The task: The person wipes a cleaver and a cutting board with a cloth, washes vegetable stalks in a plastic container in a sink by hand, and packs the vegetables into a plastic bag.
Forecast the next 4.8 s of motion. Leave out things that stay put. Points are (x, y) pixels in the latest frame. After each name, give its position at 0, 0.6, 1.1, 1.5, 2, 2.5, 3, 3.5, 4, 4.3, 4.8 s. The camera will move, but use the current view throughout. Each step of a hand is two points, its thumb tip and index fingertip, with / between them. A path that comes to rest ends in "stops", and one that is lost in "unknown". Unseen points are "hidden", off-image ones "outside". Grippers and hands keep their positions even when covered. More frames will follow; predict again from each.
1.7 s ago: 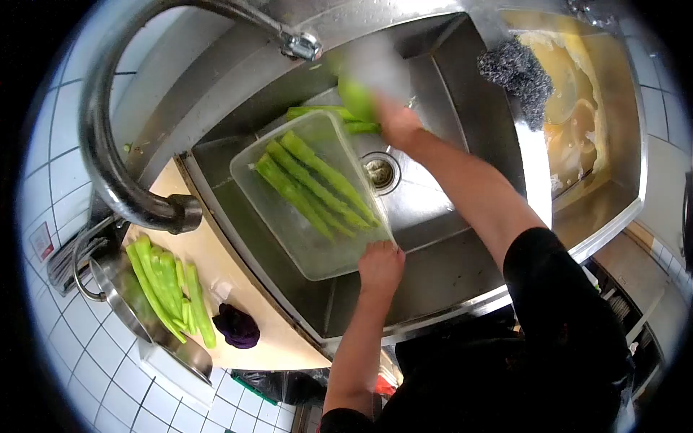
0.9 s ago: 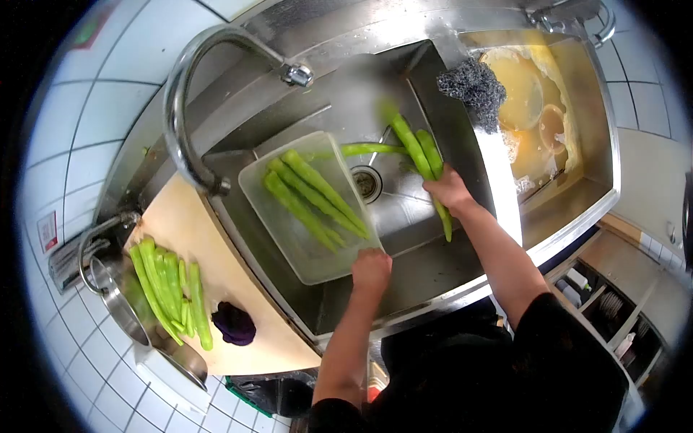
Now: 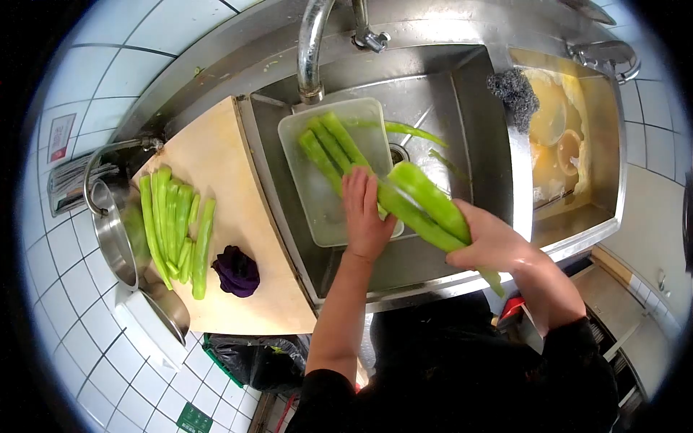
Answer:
clear plastic container: (340, 171) (341, 168) (343, 167) (338, 172) (351, 177) (368, 171) (366, 178) (372, 175) stops
pair of green stalks: (431, 212) (353, 206) (373, 170) (373, 170) (373, 170) (373, 170) (373, 170) (373, 170) (390, 186) (387, 185) (383, 179)
long tapered green stalk: (398, 128) (398, 128) (399, 128) (397, 133) (431, 145) (467, 135) (423, 177) (357, 153) (350, 152) (355, 148) (349, 150)
bunch of peeled green stalks: (336, 154) (330, 155) (341, 161) (341, 161) (341, 161) (341, 161) (341, 161) (363, 163) (367, 157) stops
left hand: (389, 201)/(376, 176) (359, 193)/(359, 185) (373, 211)/(347, 194) (407, 216)/(394, 218) (402, 230)/(393, 234) (405, 230)/(404, 236) (392, 213)/(375, 191) (355, 204)/(350, 202) (358, 191)/(345, 174) (351, 177)/(344, 149) (350, 179)/(334, 148)
right hand: (449, 255)/(441, 220) (378, 198)/(354, 185) (405, 137)/(403, 117) (391, 139)/(402, 134) (437, 156)/(447, 154) (484, 150)/(490, 140) (425, 185)/(412, 179) (435, 216)/(424, 193) (385, 190)/(381, 149) (385, 182)/(375, 152) (384, 183)/(396, 162)

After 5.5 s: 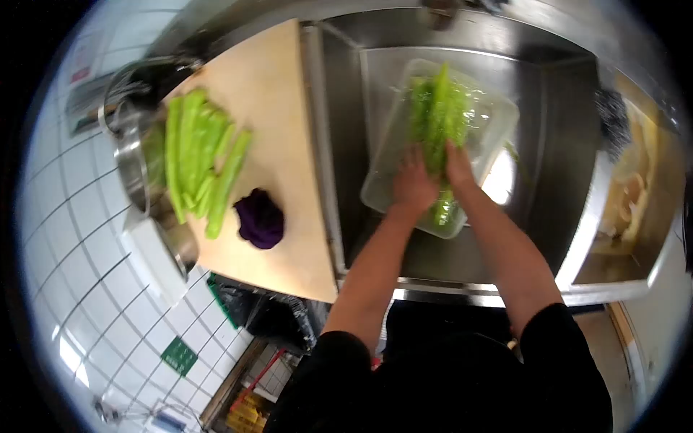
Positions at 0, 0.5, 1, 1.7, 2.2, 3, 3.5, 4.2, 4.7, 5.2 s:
pair of green stalks: (446, 146) (451, 154) (450, 154) (452, 153) (452, 155) (459, 153) (462, 163) stops
long tapered green stalk: (436, 119) (416, 118) (421, 117) (422, 116) (421, 122) (432, 132) (446, 122) (447, 141) hidden hidden
bunch of peeled green stalks: (433, 124) (431, 125) (428, 128) (430, 126) (425, 133) stops
thin green peel scrap: (512, 155) (512, 155) (512, 155) (512, 155) (517, 158) (521, 173) (520, 132) (474, 155) (498, 145) (508, 211)
small green stalk tip: hidden hidden hidden hidden hidden (459, 78) (465, 89) (463, 122) (423, 182) (372, 253)
left hand: (436, 172)/(413, 143) (416, 170)/(397, 141) (405, 162)/(403, 134) (428, 178)/(427, 150) (418, 201)/(412, 173) (456, 177)/(449, 159) (464, 105)/(458, 92) (461, 130)/(460, 119) (439, 132)/(434, 112) (378, 262)/(372, 251)
right hand: (446, 139)/(449, 140) (457, 146)/(476, 149) (438, 156)/(476, 139) (442, 172)/(466, 143) (522, 165)/(528, 153) (521, 170)/(524, 171) (506, 130)/(506, 130) (470, 114)/(474, 123) (486, 145)/(475, 156) (516, 204)/(492, 211)

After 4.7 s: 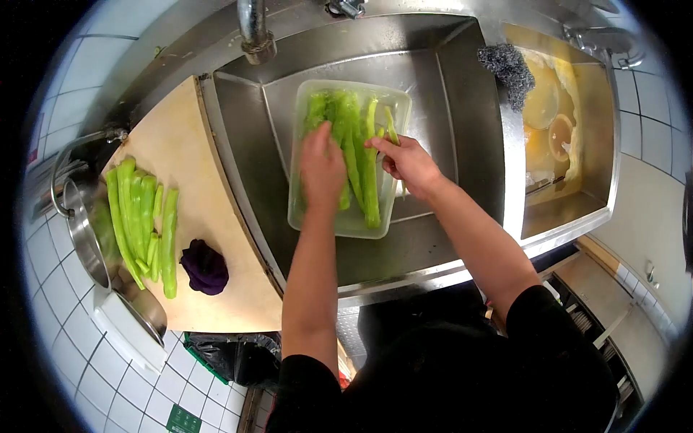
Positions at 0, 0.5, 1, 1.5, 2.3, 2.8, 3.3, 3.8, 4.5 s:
thin green peel scrap: (392, 135) (420, 194) (457, 158) (268, 432) hidden hidden hidden hidden hidden
small green stalk tip: (327, 192) (300, 269) hidden hidden hidden hidden hidden hidden hidden
purple cloth: (204, 267) (204, 267) (204, 267) (204, 267) (195, 267) (180, 299) outside (371, 414) (372, 393)
left hand: (332, 143)/(323, 126) (308, 276)/(299, 267) (296, 365)/(273, 367) (387, 379)/(383, 378) (409, 375)/(405, 375) (411, 385)/(411, 383) (465, 351)/(469, 347) (487, 352)/(489, 347) (479, 368)/(481, 364)
right hand: (376, 139)/(371, 153) (419, 182)/(400, 197) (463, 173)/(458, 162) outside/(256, 430) (226, 315)/(192, 312) (179, 345)/(175, 332) outside outside/(376, 426) (379, 409)/(372, 403)

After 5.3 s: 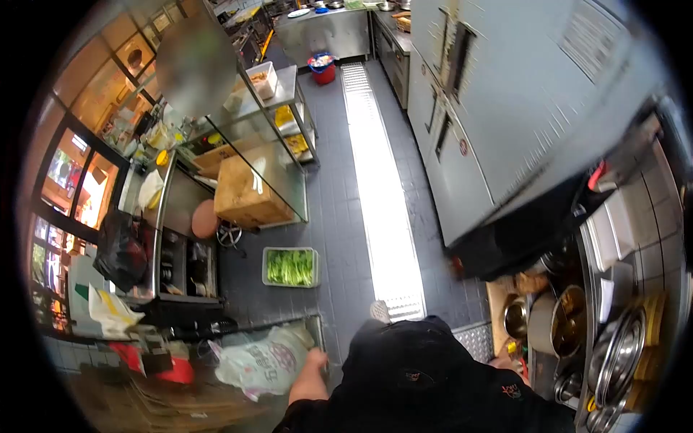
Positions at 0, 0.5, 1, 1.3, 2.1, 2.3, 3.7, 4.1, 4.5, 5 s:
purple cloth: (474, 334) (449, 246) (398, 105) (392, 92) (424, 29) (424, 29) (424, 36) stops
left hand: (326, 353)/(321, 353) (333, 188)/(329, 185) (306, 116)/(302, 116) (318, 54)/(318, 52) (326, 55)/(324, 57) (334, 47)/(332, 49) (355, 33)/(354, 34) (341, 35)/(339, 37) (327, 45)/(325, 47) (347, 31)/(346, 32)
right hand: (485, 366)/(495, 360) (447, 240)/(455, 244) (395, 89)/(401, 89) (383, 65)/(388, 67) (405, 11)/(417, 9) (403, 10)/(414, 8) outside outside outside outside

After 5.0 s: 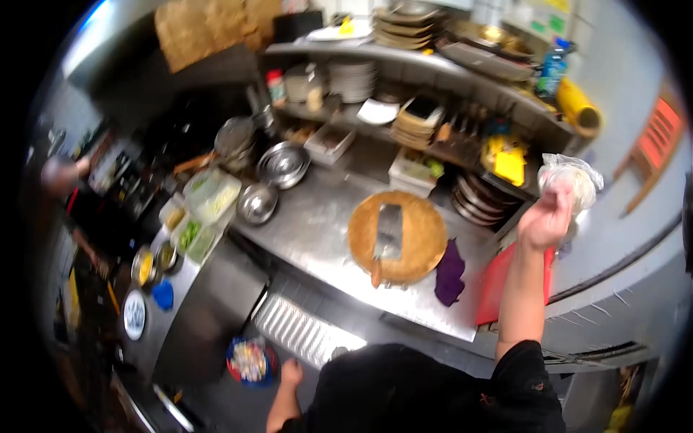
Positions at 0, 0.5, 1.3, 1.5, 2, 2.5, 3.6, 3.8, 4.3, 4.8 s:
clear plastic bag: (570, 182) (338, 312) (365, 282) (389, 291) (411, 328) (454, 362) outside outside outside outside
left hand: (301, 364)/(297, 362) (321, 306)/(322, 289) (328, 297)/(328, 276) (363, 312)/(355, 272) (409, 332)/(424, 306) (455, 354)/(470, 344) outside outside outside outside
right hand: (563, 193)/(557, 185) (367, 280)/(363, 289) (352, 301)/(362, 283) (385, 306)/(393, 293) (424, 330)/(435, 320) (442, 383)/(464, 358) outside outside outside outside

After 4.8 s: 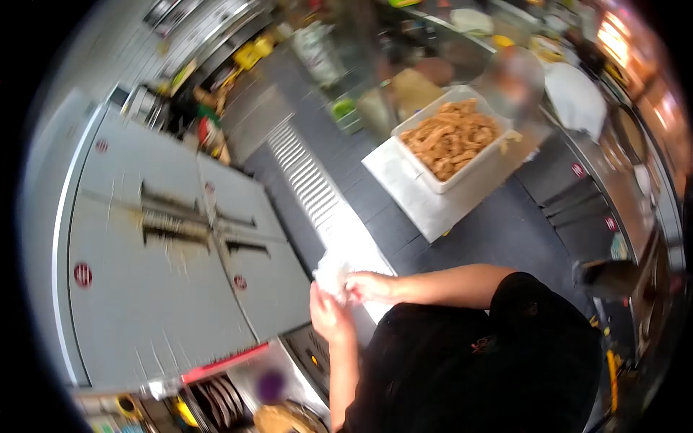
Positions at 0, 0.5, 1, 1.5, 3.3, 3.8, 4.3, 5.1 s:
clear plastic bag: (334, 275) (315, 313) (311, 360) (170, 418) hidden hidden hidden hidden
left hand: (333, 294)/(318, 286) (330, 335)/(295, 329) (323, 373)/(298, 363) (183, 423)/(170, 428) unknown
right hand: (345, 285)/(339, 291) (325, 309)/(311, 306) (320, 351)/(305, 356) (275, 307)/(276, 302) unknown

